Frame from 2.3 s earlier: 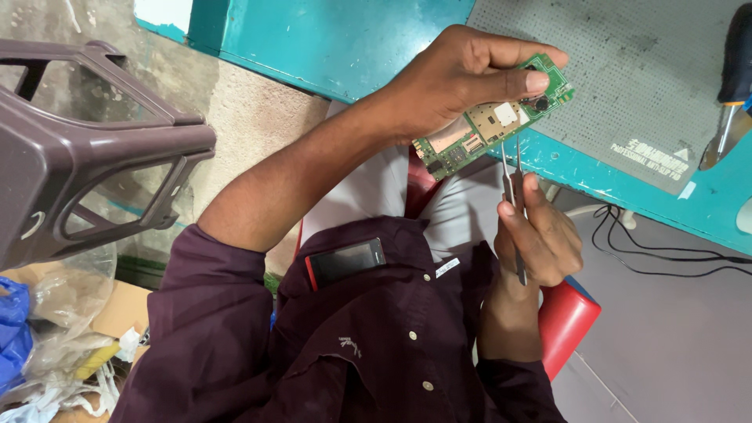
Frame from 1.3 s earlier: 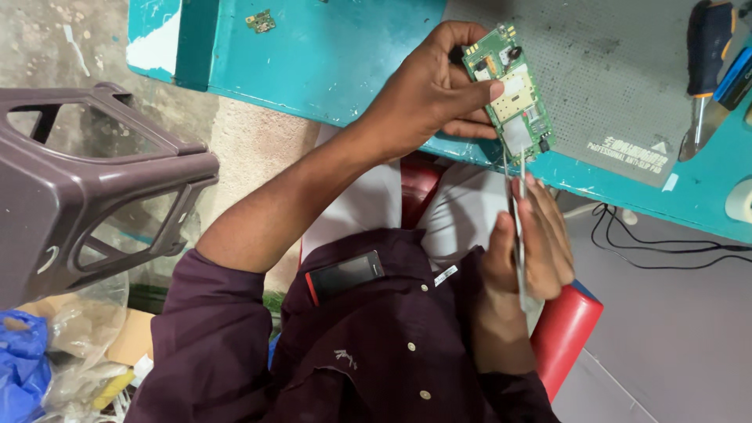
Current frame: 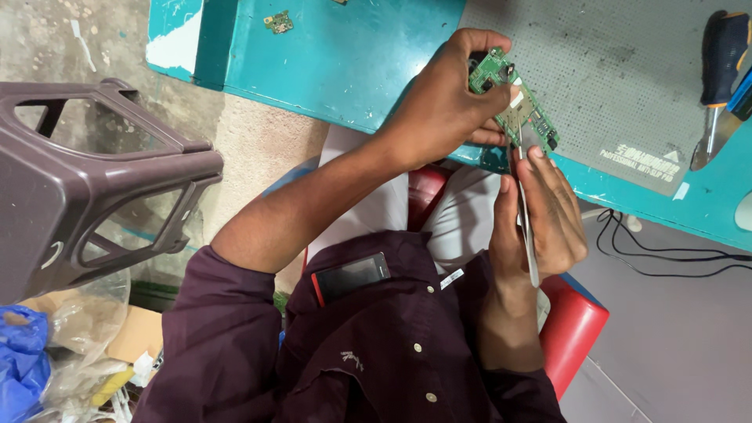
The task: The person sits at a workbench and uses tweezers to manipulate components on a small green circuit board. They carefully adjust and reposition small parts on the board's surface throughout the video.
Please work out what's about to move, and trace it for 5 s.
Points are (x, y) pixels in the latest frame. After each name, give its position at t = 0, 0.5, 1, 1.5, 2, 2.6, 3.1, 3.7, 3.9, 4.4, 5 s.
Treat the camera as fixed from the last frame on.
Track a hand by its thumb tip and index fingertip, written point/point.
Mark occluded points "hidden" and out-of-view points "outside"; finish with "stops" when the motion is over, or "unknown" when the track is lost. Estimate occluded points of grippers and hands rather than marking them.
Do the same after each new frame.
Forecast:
green circuit board: (513, 103) (512, 98) (515, 99) (515, 99) (527, 105) (523, 152) (509, 158) (531, 135) (528, 132) (522, 125) (519, 123)
metal tweezers: (524, 206) (498, 192) (491, 185) (487, 183) (521, 195) (587, 230) (599, 211) (622, 217) (616, 220) (589, 201) (581, 198)
left hand: (512, 89)/(500, 47) (506, 78)/(504, 51) (508, 77)/(506, 50) (507, 77)/(505, 52) (517, 84)/(514, 60) (509, 117)/(527, 135) (521, 129)/(510, 167) (530, 120)/(515, 146) (528, 115)/(523, 128) (524, 100)/(525, 128) (518, 95)/(524, 124)
right hand: (510, 171)/(526, 159) (496, 163)/(498, 155) (492, 164)/(487, 162) (491, 166)/(481, 163) (509, 170)/(512, 167) (545, 203)/(562, 193) (561, 199)/(589, 190) (573, 189)/(600, 192) (566, 189)/(589, 195) (562, 185)/(577, 185) (557, 183)/(573, 182)

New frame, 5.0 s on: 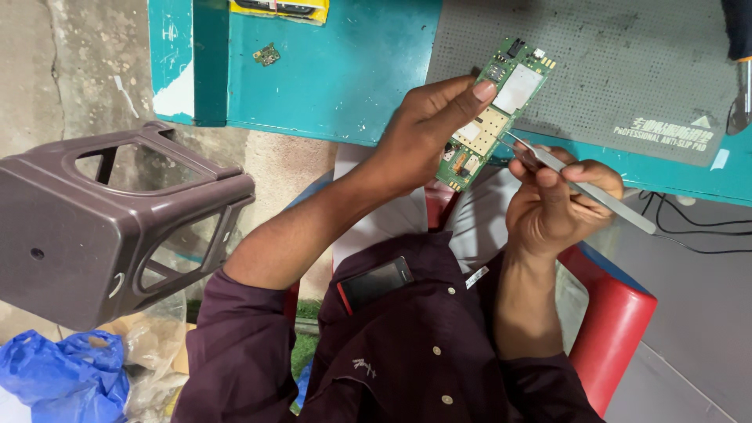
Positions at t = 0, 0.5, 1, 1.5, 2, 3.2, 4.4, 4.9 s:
green circuit board: (496, 114) (495, 110) (502, 115) (503, 118) (494, 118) (486, 126) (481, 138) (473, 136)
metal tweezers: (582, 183) (576, 182) (612, 189) (600, 192) (582, 229) (593, 231) (587, 232) (582, 233)
left hand: (487, 87)/(505, 114) (485, 84)/(510, 106) (492, 93)/(505, 121) (496, 99)/(506, 130) (487, 95)/(497, 135) (486, 104)/(470, 144) (497, 113)/(450, 144) (485, 109)/(443, 145)
right hand: (553, 170)/(573, 167) (551, 168)/(570, 168) (591, 181)/(605, 169) (572, 183)/(600, 166) (546, 204)/(577, 198) (541, 187)/(564, 187) (534, 195)/(564, 189) (534, 200)/(564, 192)

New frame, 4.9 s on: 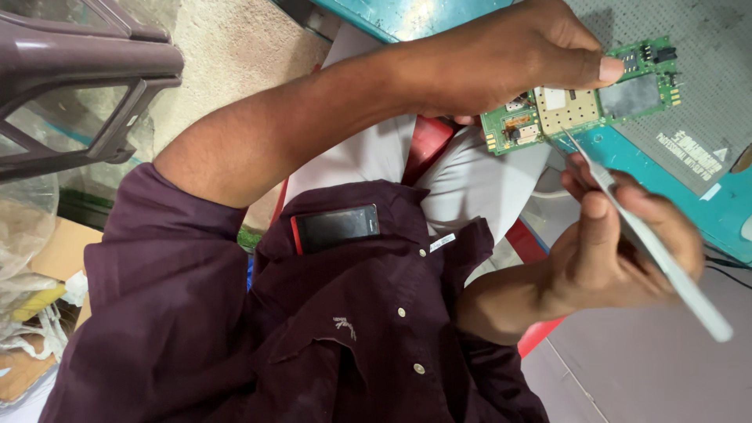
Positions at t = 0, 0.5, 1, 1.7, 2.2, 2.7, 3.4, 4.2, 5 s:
green circuit board: (582, 98) (597, 85) (598, 82) (596, 84) (593, 89) (588, 84) (588, 66) (588, 73) (596, 66)
metal tweezers: (646, 235) (590, 227) (604, 224) (616, 222) (621, 222) (629, 218) (592, 202) (619, 229) (583, 217)
left hand: (619, 70)/(533, 97) (630, 55)/(540, 85) (630, 51)/(539, 81) (636, 55)/(559, 88) (624, 61)/(542, 89) (623, 57)/(543, 87) (609, 31)/(572, 83) (613, 42)/(553, 92) (624, 38)/(559, 78)
right hand: (605, 190)/(635, 190) (578, 202)/(610, 204) (592, 202)/(622, 201) (603, 199)/(630, 194) (608, 202)/(634, 195) (618, 184)/(652, 188) (578, 167)/(603, 165) (609, 212)/(638, 197) (563, 186)/(591, 177)

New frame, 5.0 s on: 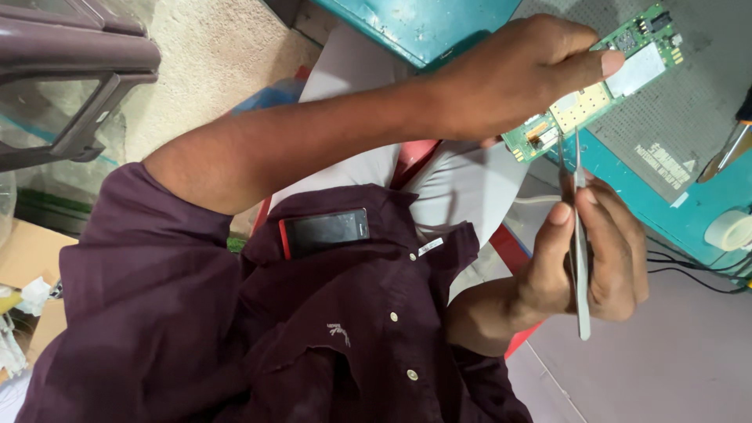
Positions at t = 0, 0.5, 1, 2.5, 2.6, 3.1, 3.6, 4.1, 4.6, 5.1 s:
green circuit board: (593, 86) (586, 84) (589, 75) (629, 59) (628, 61) (631, 69) (647, 71) (634, 66) stops
metal tweezers: (579, 231) (590, 223) (588, 215) (610, 198) (607, 194) (605, 196) (634, 206) (608, 199) (592, 188) (591, 181)
left hand: (621, 61)/(557, 96) (605, 66)/(559, 92) (607, 53)/(580, 81) (646, 39)/(609, 79) (650, 38)/(610, 79) (653, 45)/(612, 89) (670, 54)/(623, 90) (650, 47)/(599, 89) (654, 42)/(603, 86) (651, 44)/(607, 88)
right hand: (560, 201)/(587, 194) (573, 176)/(594, 172) (576, 164)/(600, 162) (614, 147)/(639, 151) (612, 146)/(637, 151) (613, 148)/(634, 155) (630, 152)/(657, 152) (615, 142)/(630, 154) (603, 139)/(612, 152) (602, 139)/(608, 153)

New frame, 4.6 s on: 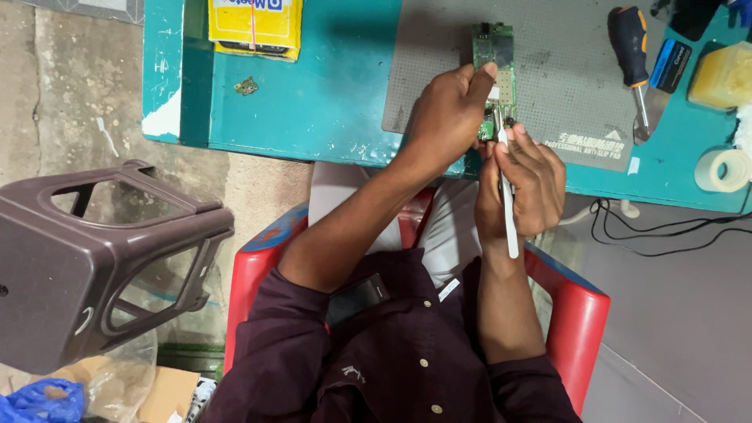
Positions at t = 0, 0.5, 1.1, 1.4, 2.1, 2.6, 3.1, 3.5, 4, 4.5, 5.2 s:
metal tweezers: (505, 182) (506, 177) (533, 185) (538, 181) (564, 195) (543, 192) (533, 186) (530, 185) (533, 179) (529, 182) (521, 180)
left hand: (494, 65)/(488, 106) (492, 68)/(492, 105) (498, 83)/(511, 86) (486, 91)/(513, 83) (494, 121)/(495, 68) (473, 81)/(492, 61) (473, 97)/(490, 63) (473, 102)/(491, 68) (474, 93)/(489, 68) (474, 87)/(491, 68) (475, 87)/(491, 67)
right hand: (493, 143)/(499, 150) (498, 143)/(502, 151) (514, 150)/(529, 149) (516, 147)/(535, 140) (536, 158)/(560, 154) (513, 155)/(538, 151) (503, 148)/(525, 142) (502, 148)/(523, 141) (500, 144)/(522, 138) (498, 144)/(519, 140) (493, 145)/(511, 140)

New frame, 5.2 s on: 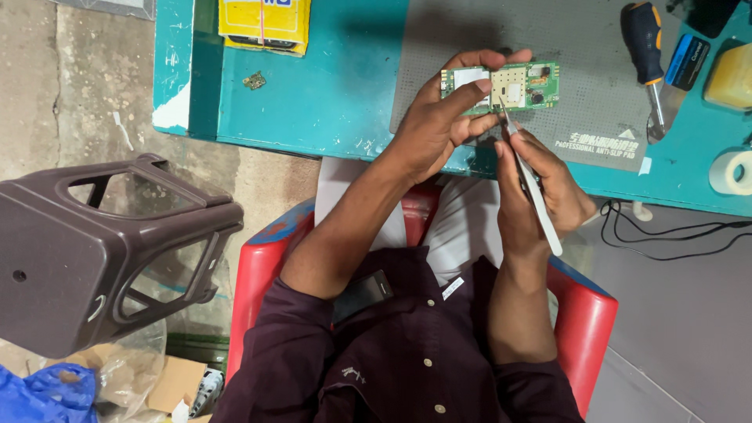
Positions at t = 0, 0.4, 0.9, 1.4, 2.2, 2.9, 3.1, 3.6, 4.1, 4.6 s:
metal tweezers: (529, 177) (518, 172) (500, 174) (485, 172) (541, 179) (548, 174) (546, 179) (526, 187) (528, 181) (511, 182)
right hand: (501, 141)/(519, 136) (497, 136)/(513, 134) (490, 136)/(496, 139) (478, 146)/(475, 144) (521, 148)/(543, 132) (530, 152)/(539, 128) (532, 152)/(543, 129) (502, 157)/(525, 136) (502, 146)/(517, 126) (489, 144)/(507, 122)

